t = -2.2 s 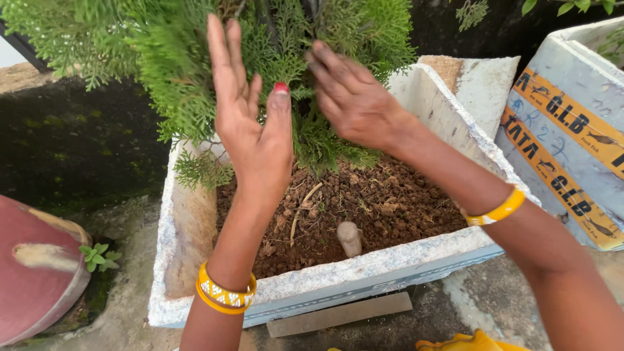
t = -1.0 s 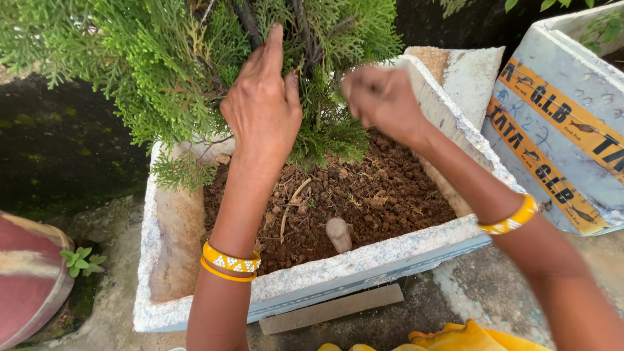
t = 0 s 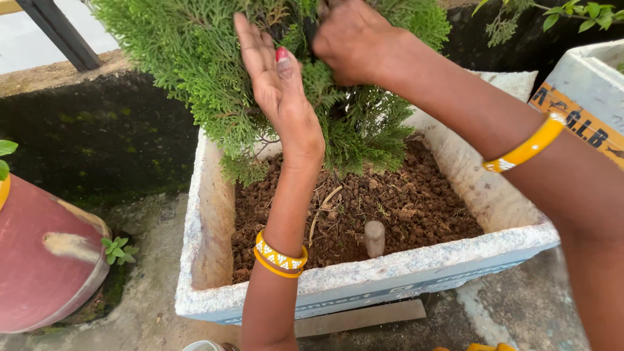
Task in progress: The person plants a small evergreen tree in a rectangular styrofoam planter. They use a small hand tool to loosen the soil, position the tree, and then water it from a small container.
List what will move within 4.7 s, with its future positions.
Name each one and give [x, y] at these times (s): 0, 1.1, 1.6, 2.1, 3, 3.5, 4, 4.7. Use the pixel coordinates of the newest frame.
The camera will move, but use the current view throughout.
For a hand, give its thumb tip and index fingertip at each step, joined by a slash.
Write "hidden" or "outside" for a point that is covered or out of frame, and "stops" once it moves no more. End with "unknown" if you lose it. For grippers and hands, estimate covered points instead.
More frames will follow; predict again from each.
left hand: [287, 53]/[241, 26] [316, 54]/[248, 22] [307, 55]/[241, 24] [302, 54]/[241, 21] [352, 64]/[297, 4] [304, 68]/[301, 7] [313, 68]/[285, 20] [341, 65]/[333, 17]
right hand: [342, 62]/[344, 53] [333, 66]/[337, 48] [348, 89]/[352, 92] [346, 84]/[344, 73] [353, 61]/[358, 46] [364, 74]/[347, 45] [363, 69]/[351, 41] [436, 4]/[420, 8]

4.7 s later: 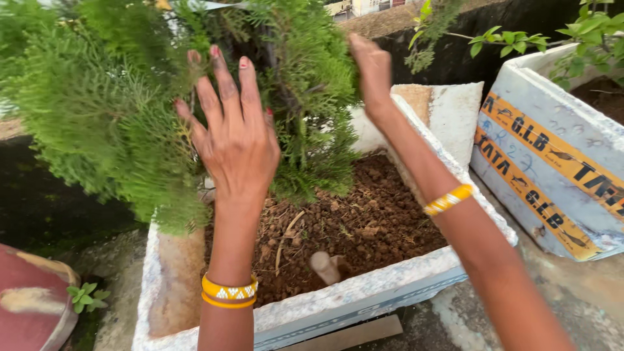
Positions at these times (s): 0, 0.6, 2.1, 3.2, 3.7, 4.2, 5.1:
left hand: [260, 104]/[239, 65] [276, 94]/[273, 84] [333, 92]/[343, 52] [300, 121]/[310, 96] [305, 129]/[321, 99] [312, 139]/[319, 108] [312, 135]/[317, 109]
right hand: [353, 38]/[345, 41] [292, 120]/[298, 81] [332, 64]/[345, 82] [358, 105]/[362, 106] [364, 96]/[365, 88] [320, 55]/[319, 54] [328, 87]/[325, 69]

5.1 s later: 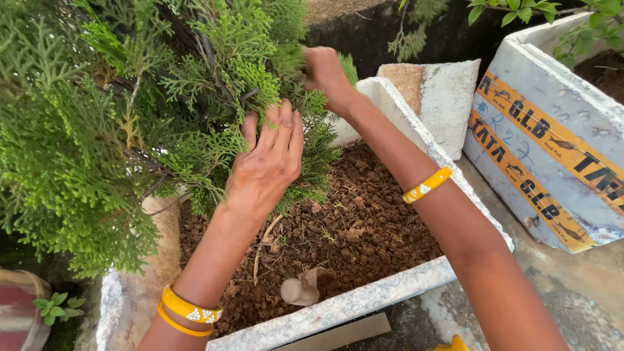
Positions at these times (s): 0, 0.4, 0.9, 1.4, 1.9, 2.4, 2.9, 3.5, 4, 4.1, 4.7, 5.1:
left hand: [287, 141]/[291, 111] [287, 142]/[292, 110] [288, 142]/[294, 116] [269, 193]/[278, 167] [260, 200]/[259, 185] [257, 194]/[262, 177] [223, 248]/[187, 211] outside outside outside outside [92, 265]/[100, 256]
right hand: [306, 77]/[302, 57] [306, 77]/[300, 64] [357, 180]/[355, 173] [302, 182]/[312, 181] [322, 157]/[320, 161] [342, 172]/[338, 183] [283, 296]/[265, 294] outside outside outside outside outside

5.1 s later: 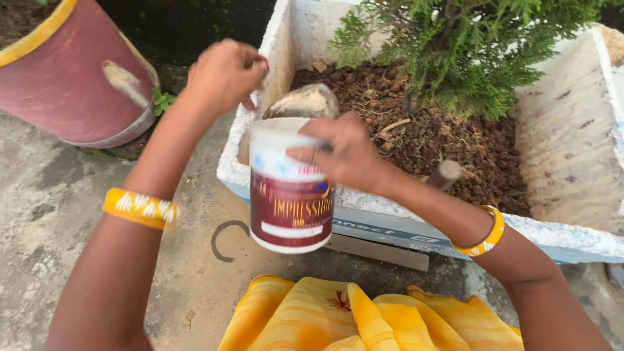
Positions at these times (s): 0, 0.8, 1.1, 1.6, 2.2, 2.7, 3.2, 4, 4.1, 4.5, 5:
white and maroon plastic paint tub: [292, 185] [572, 238] [592, 188] [614, 203] [566, 259] [455, 225] [411, 201] [322, 134] [320, 127] [312, 65] [374, 121]
wooden-handled hand trowel: [442, 176] [442, 176] [442, 176] [442, 176] [385, 127] [318, 95] [283, 48] [262, 71] [261, 67] [265, 72] [278, 75]
left hand: [264, 67]/[264, 66] [346, 111]/[353, 100] [367, 128]/[375, 105] [430, 186]/[453, 143] [393, 110]/[409, 76] [337, 49]/[317, 34] [300, 43]/[287, 11] [274, 45]/[263, 11] [273, 47]/[261, 14] [271, 46]/[263, 15] [284, 37]/[271, 16]
right hand: [288, 156]/[292, 153] [620, 179]/[623, 175] outside outside [580, 206]/[584, 209] [431, 146]/[429, 153] [415, 119]/[420, 131] [340, 87]/[339, 98] [353, 83]/[355, 90] [383, 47]/[378, 53] [371, 96]/[383, 95]

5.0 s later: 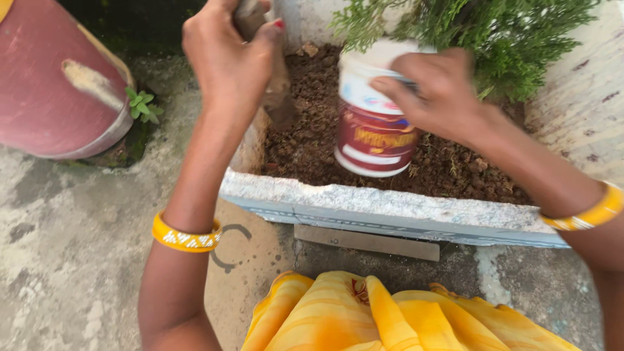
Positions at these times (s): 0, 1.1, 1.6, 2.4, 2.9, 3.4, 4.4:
white and maroon plastic paint tub: [380, 112] [562, 141] [541, 139] [618, 124] [429, 151] [176, 201] [32, 321]
wooden-handled hand trowel: [270, 68] [460, 136] [423, 139] [430, 131] stops
left hand: [274, 23]/outside [481, 162]/[504, 141] [405, 220]/[433, 170] [386, 132]/[398, 106] [368, 63]/[384, 62] [98, 147]/[137, 142] [169, 238]/[168, 225]
right hand: [376, 85]/[388, 82] [583, 118]/[611, 117] [575, 126]/[612, 117] outside [509, 187]/[538, 154] [222, 252]/[227, 236] [243, 201]/[236, 156]

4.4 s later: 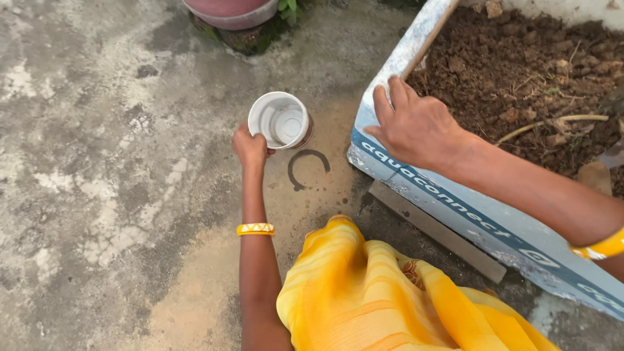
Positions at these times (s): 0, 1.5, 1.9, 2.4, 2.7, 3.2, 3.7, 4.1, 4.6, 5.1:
left hand: [258, 138]/[261, 126] [285, 244]/[268, 232] [299, 241]/[281, 228] [423, 261]/[379, 228] outside/[582, 295] unknown
right hand: [367, 132]/[383, 86] [384, 120]/[383, 76] [355, 177]/[358, 138] [381, 264]/[377, 225] [449, 350]/[415, 305] outside unknown

